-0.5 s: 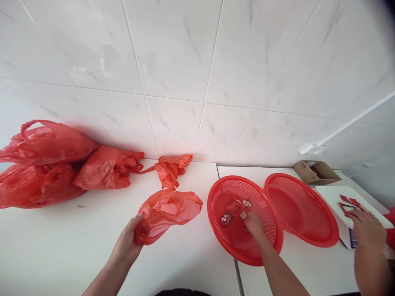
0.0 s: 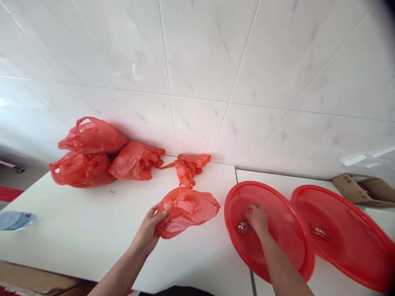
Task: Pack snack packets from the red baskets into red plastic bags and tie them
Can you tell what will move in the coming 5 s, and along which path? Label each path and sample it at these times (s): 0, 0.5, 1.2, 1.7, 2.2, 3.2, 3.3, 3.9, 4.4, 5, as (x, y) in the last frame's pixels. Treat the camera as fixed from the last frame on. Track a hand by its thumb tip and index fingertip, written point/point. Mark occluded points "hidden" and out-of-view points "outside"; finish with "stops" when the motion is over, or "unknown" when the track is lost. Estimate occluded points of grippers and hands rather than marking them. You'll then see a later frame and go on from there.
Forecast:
red plastic bag: (186, 210) (185, 209) (182, 209) (183, 208) (181, 207) (171, 199) (171, 201) (168, 196) (170, 201) (178, 203)
handful of red snack packets: (257, 195) (260, 215) (183, 201) (183, 201) (183, 201) (177, 202) (177, 202) hidden hidden hidden
small red-and-white snack packets: (243, 226) (243, 226) (243, 226) (243, 226) (245, 222) (176, 199) (176, 199) hidden hidden hidden
left hand: (168, 210)/(165, 204) (169, 208)/(167, 204) (168, 208)/(168, 204) (167, 210)/(166, 197) (162, 210)/(157, 195) (156, 194)/(158, 173) (152, 200)/(158, 177) (145, 184)/(148, 177) (176, 180)/(179, 172) (186, 199)/(188, 191)

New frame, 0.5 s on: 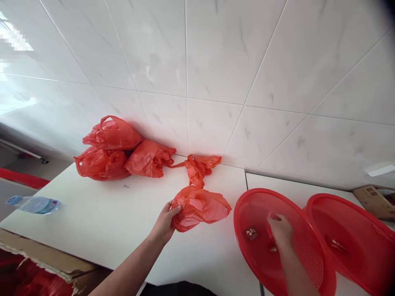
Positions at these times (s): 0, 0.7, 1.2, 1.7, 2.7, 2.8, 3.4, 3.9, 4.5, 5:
red plastic bag: (199, 207) (196, 207) (199, 206) (196, 205) (188, 197) (188, 198) (187, 193) (188, 198) (194, 201) (194, 199)
handful of red snack packets: (273, 220) (197, 199) (197, 199) (197, 199) (191, 200) (191, 200) hidden hidden hidden hidden
small red-and-white snack packets: (251, 234) (251, 234) (251, 234) (256, 227) (188, 197) (188, 198) hidden hidden hidden hidden
left hand: (183, 205)/(180, 201) (183, 205)/(182, 201) (182, 206)/(180, 194) (177, 206)/(171, 192) (171, 191)/(173, 171) (167, 197)/(173, 175) (162, 181)/(165, 174) (191, 179)/(194, 171) (200, 198)/(202, 190) (191, 187)/(191, 189)
right hand: (268, 215)/(272, 215) (215, 200)/(214, 199) unknown

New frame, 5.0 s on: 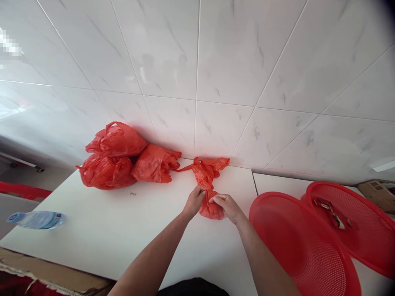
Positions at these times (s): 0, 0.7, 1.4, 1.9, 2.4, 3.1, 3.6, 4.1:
red plastic bag: (212, 206) (212, 207) (211, 207) (180, 205) (128, 207) stops
red plastic bag: (204, 173) (204, 173) (204, 173) (204, 173) (204, 173) (209, 214) (212, 216) (209, 227)
left hand: (205, 193)/(205, 195) (204, 198)/(204, 201) (198, 206)/(199, 193) (168, 210)/(175, 206) (176, 200)/(172, 195) (206, 220)/(206, 219) (180, 217)/(183, 215) (187, 209)/(188, 210)
right hand: (214, 198)/(211, 202) (217, 194)/(214, 190) (228, 201)/(227, 198) (222, 205)/(219, 201) (206, 208)/(202, 192) (209, 214)/(209, 218) unknown

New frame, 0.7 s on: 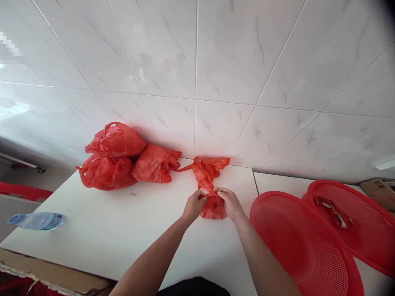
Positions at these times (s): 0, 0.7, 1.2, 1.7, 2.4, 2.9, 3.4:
red plastic bag: (212, 206) (212, 207) (181, 205) (128, 207) stops
red plastic bag: (204, 173) (204, 173) (204, 173) (204, 173) (210, 215) (214, 217) (211, 228)
left hand: (204, 198)/(205, 200) (198, 206)/(200, 192) (169, 210)/(176, 205) (176, 199)/(173, 195) (207, 220)/(206, 219) (180, 216)/(183, 215) (188, 208)/(188, 210)
right hand: (218, 193)/(214, 190) (229, 200)/(228, 197) (222, 204)/(220, 201) (206, 208)/(202, 192) (210, 214)/(209, 218) unknown

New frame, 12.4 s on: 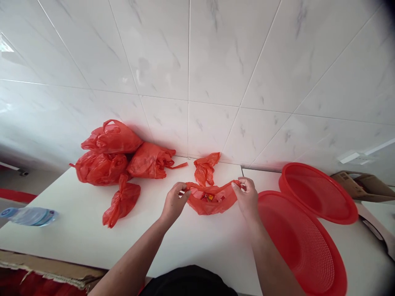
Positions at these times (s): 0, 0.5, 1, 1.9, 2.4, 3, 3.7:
red plastic bag: (210, 198) (207, 210) (206, 205) (205, 195) (205, 194) (206, 192) (204, 197)
left hand: (189, 191)/(190, 191) (203, 191)/(207, 189) (199, 192)/(200, 194) (199, 186)/(199, 188) (183, 191)/(180, 194) (195, 190)/(193, 189) (194, 186)/(197, 182)
right hand: (234, 183)/(237, 184) (201, 192)/(199, 193) (204, 184)/(201, 193) (206, 182)/(202, 178) (221, 188)/(223, 185) (216, 178)/(213, 178) (204, 189)/(202, 184)

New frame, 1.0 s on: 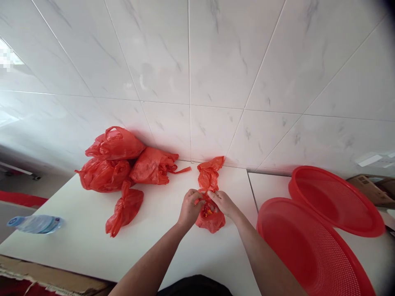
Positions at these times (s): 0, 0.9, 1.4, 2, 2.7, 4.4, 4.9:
red plastic bag: (125, 209) (125, 209) (125, 209) (125, 209) (125, 209) (54, 249) hidden
red plastic bag: (210, 215) (209, 204) (209, 201) (210, 199) (208, 206) (36, 269) hidden
left hand: (202, 201)/(204, 203) (202, 193)/(202, 195) (185, 198)/(183, 201) (198, 197)/(196, 197) (198, 194)/(200, 189) (33, 260)/(28, 266) unknown
right hand: (207, 193)/(205, 203) (210, 190)/(206, 185) (226, 196)/(228, 192) (220, 185)/(217, 184) (208, 197)/(206, 191) (224, 251)/(225, 256) (224, 251)/(224, 256)

